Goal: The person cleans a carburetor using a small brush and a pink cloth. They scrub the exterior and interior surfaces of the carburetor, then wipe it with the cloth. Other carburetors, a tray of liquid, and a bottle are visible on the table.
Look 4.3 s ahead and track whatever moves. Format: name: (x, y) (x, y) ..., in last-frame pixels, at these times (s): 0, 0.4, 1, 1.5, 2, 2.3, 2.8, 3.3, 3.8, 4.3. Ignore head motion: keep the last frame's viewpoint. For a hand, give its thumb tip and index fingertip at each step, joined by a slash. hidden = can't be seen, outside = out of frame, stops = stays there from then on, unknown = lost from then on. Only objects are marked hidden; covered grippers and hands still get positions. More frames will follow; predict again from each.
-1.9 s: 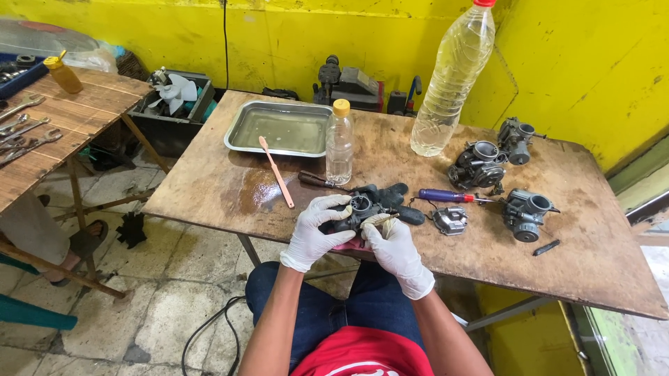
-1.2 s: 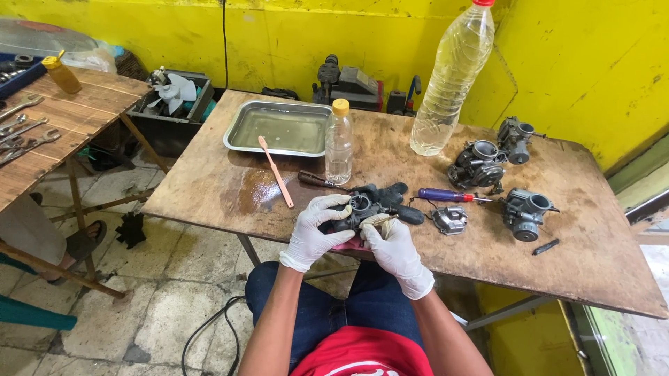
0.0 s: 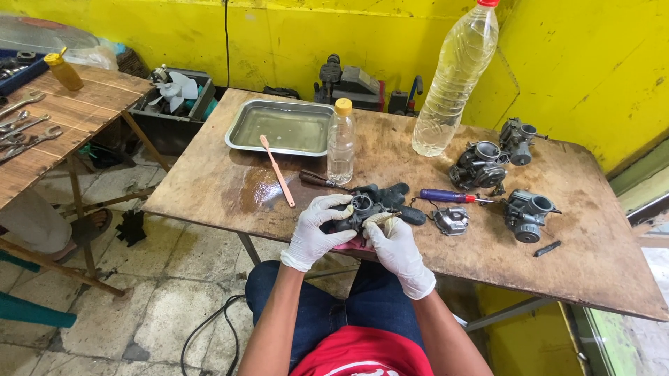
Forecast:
small thin brass-coloured brush: (385, 218) (385, 219) (385, 219) (385, 217) (385, 218) (384, 218) (384, 220) (386, 227) (382, 232) (380, 232)

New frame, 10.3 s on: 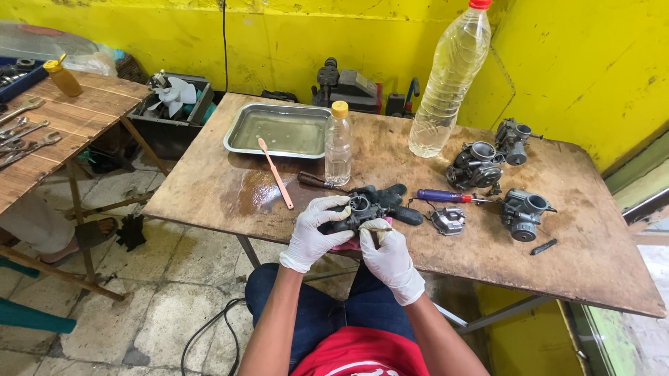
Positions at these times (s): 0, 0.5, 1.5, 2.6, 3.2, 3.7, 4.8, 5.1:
small thin brass-coloured brush: (379, 231) (381, 231) (379, 230) (383, 230) (380, 234) (370, 259) (383, 239) (385, 248)

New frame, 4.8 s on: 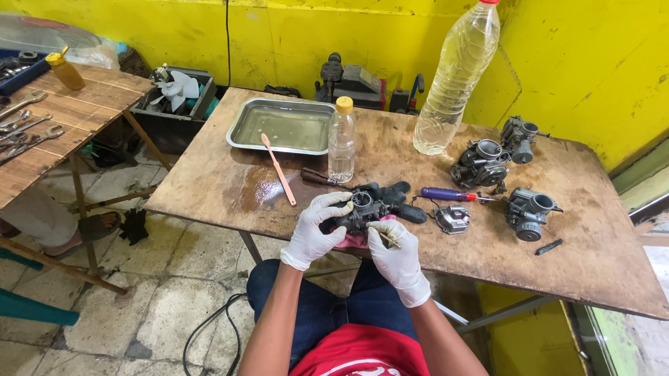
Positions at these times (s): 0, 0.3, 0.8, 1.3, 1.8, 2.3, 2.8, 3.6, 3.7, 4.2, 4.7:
small thin brass-coloured brush: (386, 237) (388, 246) (384, 244) (380, 241) (379, 239) (405, 237) (394, 242) (375, 244) stops
right hand: (372, 229)/(370, 225) (370, 237)/(367, 235) (367, 235)/(364, 234) (366, 233)/(363, 232) (364, 236)/(362, 234) (384, 227)/(382, 222) (377, 240)/(369, 234) (370, 243)/(360, 245) (368, 243)/(358, 245) (374, 241)/(365, 244) (374, 241)/(365, 243)

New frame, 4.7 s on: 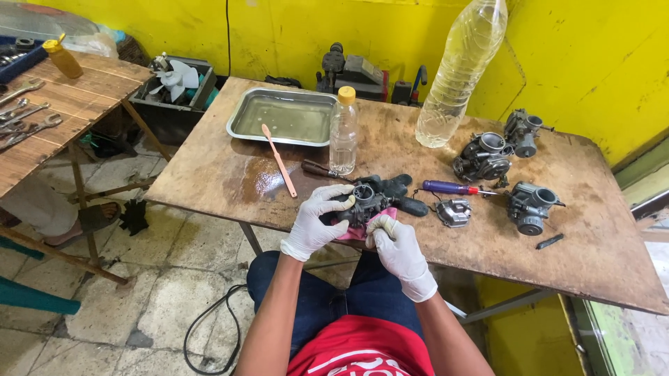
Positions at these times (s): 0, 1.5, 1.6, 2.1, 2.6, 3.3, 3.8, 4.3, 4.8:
small thin brass-coloured brush: (376, 232) (403, 218) (399, 219) (386, 222) (388, 224) (388, 223) (388, 224) stops
right hand: (375, 234)/(366, 236) (409, 210)/(396, 212) (403, 213)/(394, 211) (385, 219)/(390, 210) (380, 222)/(379, 217) (382, 224)/(381, 219) (384, 224)/(379, 221) (376, 225)/(372, 224) (377, 222)/(369, 223)

